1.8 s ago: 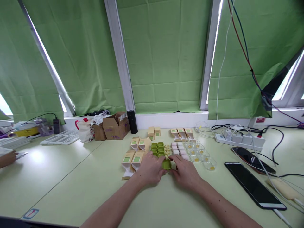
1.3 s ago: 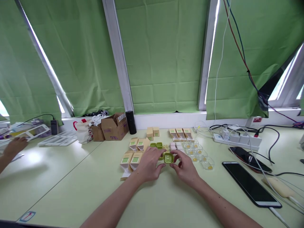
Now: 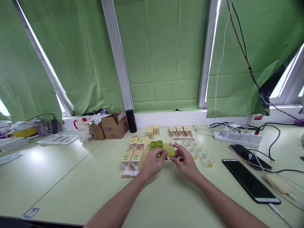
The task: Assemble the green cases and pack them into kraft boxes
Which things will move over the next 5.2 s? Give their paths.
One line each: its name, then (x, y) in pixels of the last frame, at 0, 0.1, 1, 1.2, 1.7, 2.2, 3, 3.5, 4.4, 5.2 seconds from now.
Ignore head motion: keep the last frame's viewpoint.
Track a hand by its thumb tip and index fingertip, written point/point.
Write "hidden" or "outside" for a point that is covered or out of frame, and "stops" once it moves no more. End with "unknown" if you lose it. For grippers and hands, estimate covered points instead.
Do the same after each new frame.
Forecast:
green square case: (170, 151) (171, 151) (171, 152) (171, 153) (165, 151) (164, 147) (164, 146) (164, 146) (166, 150) (168, 153)
small gold ring pin: hidden hidden hidden hidden hidden hidden hidden (169, 153) (176, 148) (172, 152)
left hand: (167, 151)/(167, 159) (166, 151)/(166, 159) (165, 155)/(165, 147) (167, 157)/(169, 147) (164, 155)/(167, 146) (163, 153)/(161, 143) (164, 151)/(161, 142) (163, 152)/(161, 142) (165, 156)/(165, 146) (167, 160)/(168, 149)
right hand: (171, 157)/(171, 147) (171, 156)/(172, 146) (173, 156)/(171, 147) (173, 156)/(170, 149) (173, 154)/(170, 149) (169, 165)/(164, 159) (172, 160)/(169, 160) (175, 155)/(169, 155) (179, 146)/(178, 151) (174, 154)/(171, 153)

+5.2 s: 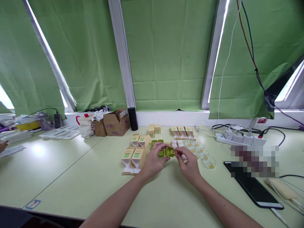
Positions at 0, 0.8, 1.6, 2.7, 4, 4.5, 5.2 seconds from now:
small gold ring pin: (173, 151) (172, 154) (173, 155) (170, 152) (167, 152) stops
left hand: (168, 159)/(170, 148) (170, 160)/(173, 150) (171, 162)/(174, 151) (169, 158)/(171, 148) (167, 153)/(168, 155) stops

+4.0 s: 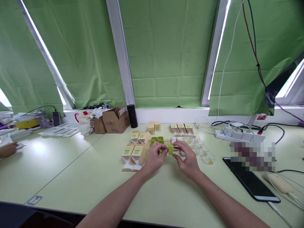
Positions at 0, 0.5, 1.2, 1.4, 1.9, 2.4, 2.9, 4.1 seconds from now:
left hand: (167, 150)/(167, 152) (167, 149)/(166, 152) (166, 149)/(166, 152) (166, 149)/(165, 152) (165, 148)/(165, 152) (166, 151)/(167, 143) (169, 154)/(170, 144) (169, 153)/(169, 144)
right hand: (175, 153)/(172, 145) (175, 153)/(172, 146) (175, 153)/(173, 145) (175, 153)/(173, 145) (176, 153)/(173, 145) (176, 153)/(172, 144) (175, 154)/(170, 148) (175, 154)/(168, 150)

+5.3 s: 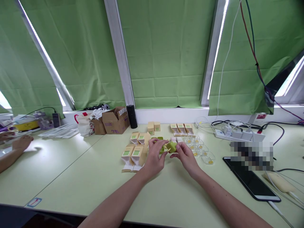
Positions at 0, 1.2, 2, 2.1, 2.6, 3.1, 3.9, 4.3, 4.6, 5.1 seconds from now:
green square case: (172, 147) (164, 141) (163, 141) (163, 141) (162, 141) (163, 141) (164, 142) (164, 143) (165, 144) (167, 146)
small gold ring pin: (167, 149) (160, 142) (159, 143) (159, 143) (158, 142) (159, 143) (159, 144) (160, 144) (160, 144) (163, 146)
pale pink rounded insert: hidden (182, 149) (182, 149) (182, 149) (174, 146) (175, 146) (177, 148) (176, 149) (175, 147) (175, 145)
left hand: (165, 151)/(169, 142) (166, 146)/(162, 136) (164, 147)/(161, 138) (164, 147)/(161, 138) (163, 146)/(160, 137) (164, 147)/(161, 138) (165, 148)/(162, 138) (166, 149)/(162, 139) (166, 149)/(163, 139) (168, 153)/(168, 142)
right hand: (177, 145)/(176, 150) (187, 152)/(181, 147) (188, 153)/(184, 151) (188, 153)/(184, 151) (177, 146)/(174, 146) (178, 146)/(176, 145) (176, 149)/(177, 145) (173, 152)/(174, 146) (174, 153)/(174, 144) (176, 146)/(174, 145)

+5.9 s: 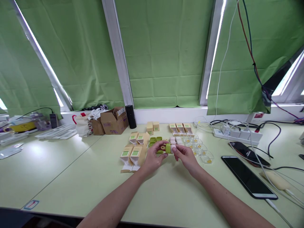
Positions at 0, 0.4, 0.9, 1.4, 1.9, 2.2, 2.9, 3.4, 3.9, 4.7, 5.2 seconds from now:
left hand: (168, 154)/(168, 144) (169, 156)/(169, 145) (169, 154)/(170, 144) (170, 155)/(170, 141) (169, 150)/(167, 140) (170, 152)/(171, 142) (171, 150)/(170, 143) (171, 149)/(167, 147) (170, 149)/(167, 146) (173, 151)/(168, 147) (173, 150)/(168, 147)
right hand: (173, 147)/(171, 153) (173, 148)/(171, 154) (173, 148)/(170, 144) (171, 149)/(171, 148) (172, 154)/(168, 145) (172, 154)/(167, 147) stops

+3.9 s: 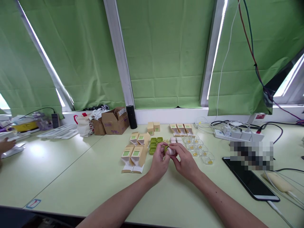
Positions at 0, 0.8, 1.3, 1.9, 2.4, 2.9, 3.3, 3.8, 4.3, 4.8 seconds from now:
green square case: (166, 149) (166, 151) (166, 151) (166, 151) (169, 149) (171, 147) (171, 150) (168, 147) (161, 142) (161, 141)
small gold ring pin: hidden hidden hidden hidden (165, 149) (165, 145) (166, 147) (164, 146) (158, 139) (158, 139)
pale pink rounded insert: (170, 151) (169, 151) (169, 150) (169, 150) (170, 150) (173, 145) (175, 148) (173, 148) (165, 144) (165, 143)
left hand: (171, 150)/(168, 146) (174, 151)/(169, 147) (173, 150)/(169, 147) (173, 150)/(169, 147) (170, 149)/(167, 146) (165, 148)/(164, 141) (165, 154)/(173, 145) (169, 150)/(167, 143) (163, 141)/(164, 146) (161, 141)/(164, 146)
right hand: (173, 154)/(168, 149) (174, 154)/(168, 149) (173, 154)/(168, 148) (173, 155)/(168, 147) (174, 155)/(171, 146) (174, 149)/(174, 144) (175, 146)/(173, 147) (176, 145)/(173, 151) (192, 146)/(188, 145) (215, 159)/(212, 162)

